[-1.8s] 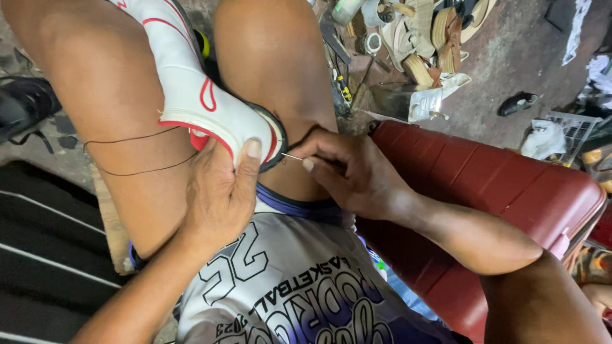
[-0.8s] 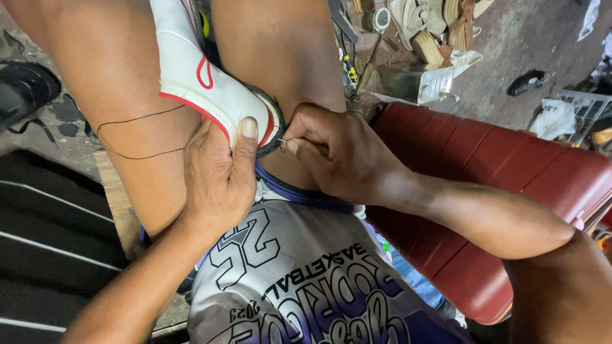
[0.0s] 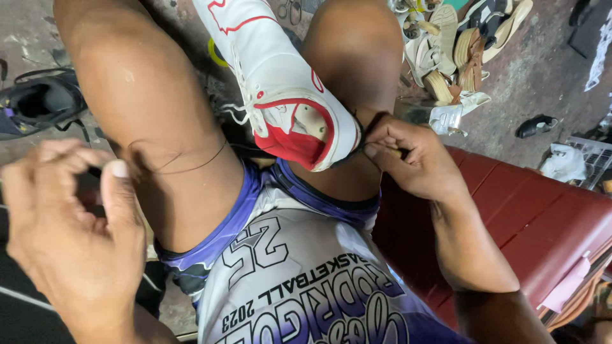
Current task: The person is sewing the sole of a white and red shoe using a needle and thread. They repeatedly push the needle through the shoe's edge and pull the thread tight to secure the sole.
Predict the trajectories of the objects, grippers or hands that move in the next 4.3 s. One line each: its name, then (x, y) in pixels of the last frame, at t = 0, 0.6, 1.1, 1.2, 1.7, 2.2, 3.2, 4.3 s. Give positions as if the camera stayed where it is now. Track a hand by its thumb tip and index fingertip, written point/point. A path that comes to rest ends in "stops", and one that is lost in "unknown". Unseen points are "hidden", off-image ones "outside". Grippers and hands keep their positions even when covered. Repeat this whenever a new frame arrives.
white and red shoe: (273, 72) (261, 71) (250, 82) (243, 87) (240, 85) (244, 85) (245, 91) (278, 66)
sewing awl with wooden handle: (387, 150) (381, 141) (364, 145) (365, 145) (358, 147) (355, 148) (385, 129) (360, 150)
dark sewing thread: (172, 162) (204, 135) (288, 121) (299, 120) (340, 113) (343, 119) (351, 132) (367, 135)
left hand: (108, 173)/(107, 167) (288, 153)/(280, 161) (282, 132)/(287, 134) (284, 146)/(288, 152) (290, 147)/(298, 146) (288, 147)/(298, 147) (249, 143)/(256, 134) (342, 153)/(344, 136)
right hand: (370, 150)/(373, 151) (363, 144)/(362, 142) (358, 144)/(354, 139) (356, 142)/(355, 138) (351, 146)/(346, 139) (336, 150)/(352, 133) (365, 129)/(407, 134) (337, 154)/(369, 148)

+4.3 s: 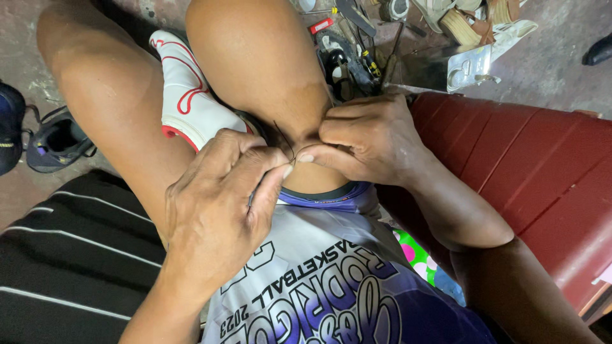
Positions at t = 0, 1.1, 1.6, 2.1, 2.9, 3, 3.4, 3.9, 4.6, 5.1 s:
sewing awl with wooden handle: (325, 150) (297, 155) (355, 130) (298, 161) (296, 160) (296, 162) (292, 145) (302, 156) (308, 164) (337, 161)
dark sewing thread: (290, 153) (270, 155) (240, 151) (225, 143) (226, 143) (225, 141) (226, 139) (216, 149) (235, 159) (272, 168)
left hand: (286, 168)/(279, 153) (200, 153)/(195, 123) (215, 157)/(211, 122) (198, 145)/(197, 122) (201, 142)/(198, 120) (200, 142)/(197, 120) (198, 142)/(198, 119) (189, 148)/(188, 131) (210, 148)/(218, 117) (207, 146)/(218, 117)
right hand: (301, 160)/(336, 145) (282, 174)/(289, 136) (339, 142)/(335, 138) (274, 159)/(275, 145) (272, 162)/(279, 138) (272, 165)/(278, 146) (272, 155)/(281, 145) (309, 157)/(300, 150) (303, 166)/(295, 162) (332, 182)/(325, 177)

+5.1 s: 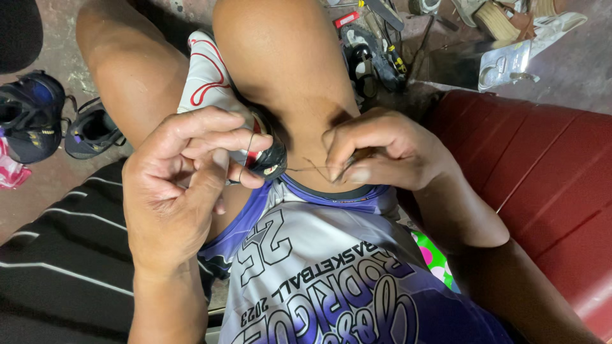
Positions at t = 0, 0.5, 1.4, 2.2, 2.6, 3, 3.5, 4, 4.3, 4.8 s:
white and red shoe: (212, 94) (212, 94) (212, 94) (212, 94) (212, 94) (212, 94) (212, 94) (241, 114) (259, 123) (261, 117)
sewing awl with wooden handle: (352, 162) (358, 134) (366, 150) (390, 172) (376, 159) (372, 109) (337, 170) (332, 154) (354, 149) (366, 153)
dark sewing thread: (287, 168) (267, 152) (304, 166) (304, 172) (304, 180) (312, 132) (312, 126) (273, 160) (255, 175) (206, 167)
left hand: (224, 144)/(235, 116) (249, 166)/(258, 123) (286, 174)/(259, 119) (288, 165)/(268, 112) (310, 192)/(294, 128) (312, 193)/(255, 93) (312, 187)/(255, 81) (250, 165)/(246, 155) (275, 174)/(259, 180) (169, 176)/(157, 219)
right hand: (346, 183)/(339, 178) (358, 135)/(349, 149) (336, 163)/(336, 150) (352, 188)/(349, 178) (325, 174)/(325, 159) (343, 94)/(345, 87) (338, 164)/(324, 142) (307, 196)/(302, 132) (310, 194)/(316, 135) (316, 187)/(320, 137)

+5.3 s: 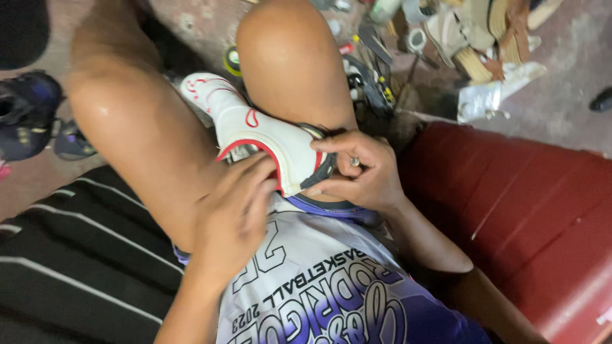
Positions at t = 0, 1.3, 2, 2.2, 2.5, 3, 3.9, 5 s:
white and red shoe: (253, 129) (226, 137) (233, 137) (230, 137) (229, 142) (224, 139) (213, 137) (227, 127)
sewing awl with wooden handle: (355, 161) (335, 143) (360, 131) (349, 137) (336, 150) (330, 141) (325, 195) (333, 169)
dark sewing thread: hidden (304, 160) (326, 178) hidden hidden hidden hidden hidden
left hand: (263, 188)/(266, 176) (265, 180)/(265, 184) (270, 185)/(273, 170) (271, 182)/(273, 174) (274, 187)/(280, 179) (260, 183)/(268, 167) (234, 188)/(237, 146) (298, 192)/(291, 174)
right hand: (312, 191)/(318, 147) (313, 156)/(308, 146) (363, 137)/(350, 153) (344, 145)/(344, 161) (328, 151)/(336, 168) (323, 144)/(332, 163) (313, 198)/(295, 184) (336, 172)/(314, 160)

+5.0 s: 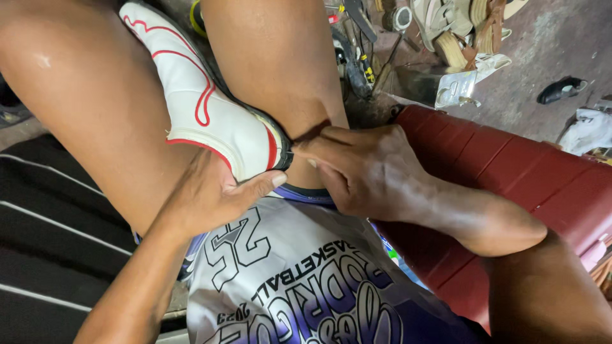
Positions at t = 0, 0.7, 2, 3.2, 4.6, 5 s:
white and red shoe: (203, 100) (205, 131) (214, 119) (218, 115) (203, 123) (195, 127)
sewing awl with wooden handle: (320, 158) (321, 174) (341, 154) (330, 164) (336, 151) (344, 152)
left hand: (279, 182)/(270, 161) (287, 194)/(271, 167) (141, 205)/(146, 227) (252, 175)/(261, 172) (243, 179)/(255, 173) (205, 187)/(211, 174)
right hand: (323, 161)/(301, 147) (321, 175)/(304, 164) (324, 163)/(327, 165) (319, 159)/(314, 154) (312, 158)/(351, 147) (323, 157)/(363, 149)

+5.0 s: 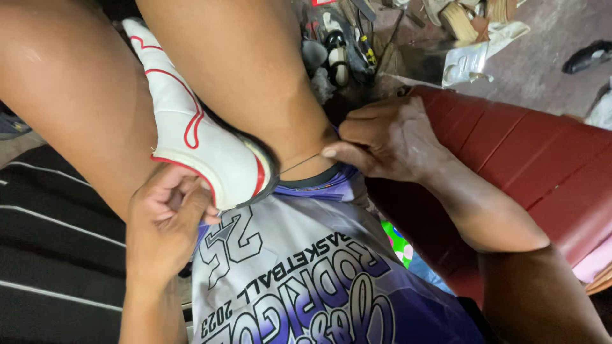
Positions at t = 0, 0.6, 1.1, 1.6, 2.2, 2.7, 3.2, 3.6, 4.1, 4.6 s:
white and red shoe: (191, 129) (204, 125) (204, 125) (204, 125) (204, 125) (204, 125) (204, 125) (204, 125) (204, 125) (215, 119)
sewing awl with wooden handle: (344, 146) (321, 174) (305, 162) (285, 187) (299, 178) (344, 135) (319, 162) (356, 106) (308, 181) (311, 156)
dark sewing thread: hidden hidden (219, 162) (214, 155) (221, 157) (284, 173) (264, 183) (297, 133) (276, 143) hidden
left hand: (206, 187)/(212, 174) (276, 169)/(269, 161) (192, 145)/(188, 124) (181, 133)/(174, 113) (205, 140)/(200, 124) (220, 152)/(228, 113) (283, 207)/(263, 102) (290, 208)/(253, 91) (293, 197)/(247, 86) (226, 165)/(226, 162)
right hand: (323, 153)/(365, 143) (297, 202)/(316, 176) (282, 166)/(258, 138) (269, 173)/(260, 162) (287, 179)/(287, 170) (319, 161)/(311, 150) (281, 188)/(284, 170) (327, 91)/(336, 83) (304, 175)/(290, 151) (279, 203)/(270, 140)

